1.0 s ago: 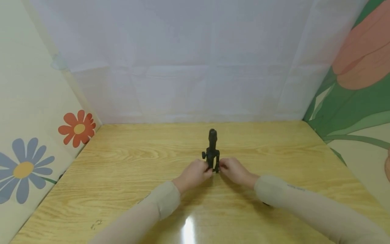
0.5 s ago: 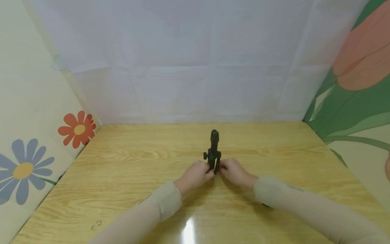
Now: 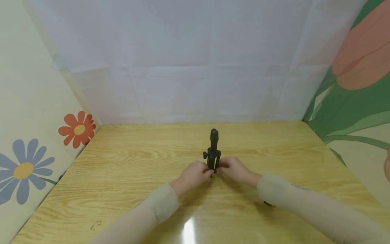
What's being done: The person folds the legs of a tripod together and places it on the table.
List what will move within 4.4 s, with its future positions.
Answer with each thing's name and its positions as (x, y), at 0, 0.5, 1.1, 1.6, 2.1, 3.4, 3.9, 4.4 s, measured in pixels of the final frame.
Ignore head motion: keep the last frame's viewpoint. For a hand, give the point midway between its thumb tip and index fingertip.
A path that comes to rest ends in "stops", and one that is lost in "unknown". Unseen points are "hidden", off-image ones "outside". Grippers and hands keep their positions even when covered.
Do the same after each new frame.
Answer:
small black tripod: (213, 152) (213, 153) (213, 153) (213, 153) (213, 152) (208, 156) stops
left hand: (205, 175) (196, 169) (200, 143) (208, 132) (215, 134) (186, 147) (184, 151) (184, 155)
right hand: (208, 168) (202, 166) (201, 165) (200, 167) (201, 167) (212, 166) (215, 165) (218, 165)

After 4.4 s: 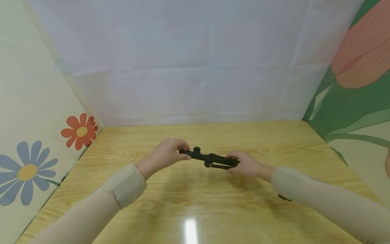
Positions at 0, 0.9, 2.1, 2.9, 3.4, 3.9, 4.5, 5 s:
small black tripod: (209, 159) (212, 159) (215, 162) (215, 166) (215, 168) stops
left hand: (184, 155) (186, 161) (188, 164) (189, 169) (189, 171) (189, 173) (190, 173) (191, 171)
right hand: (219, 164) (225, 161) (228, 163) (228, 167) (228, 168) (227, 171) stops

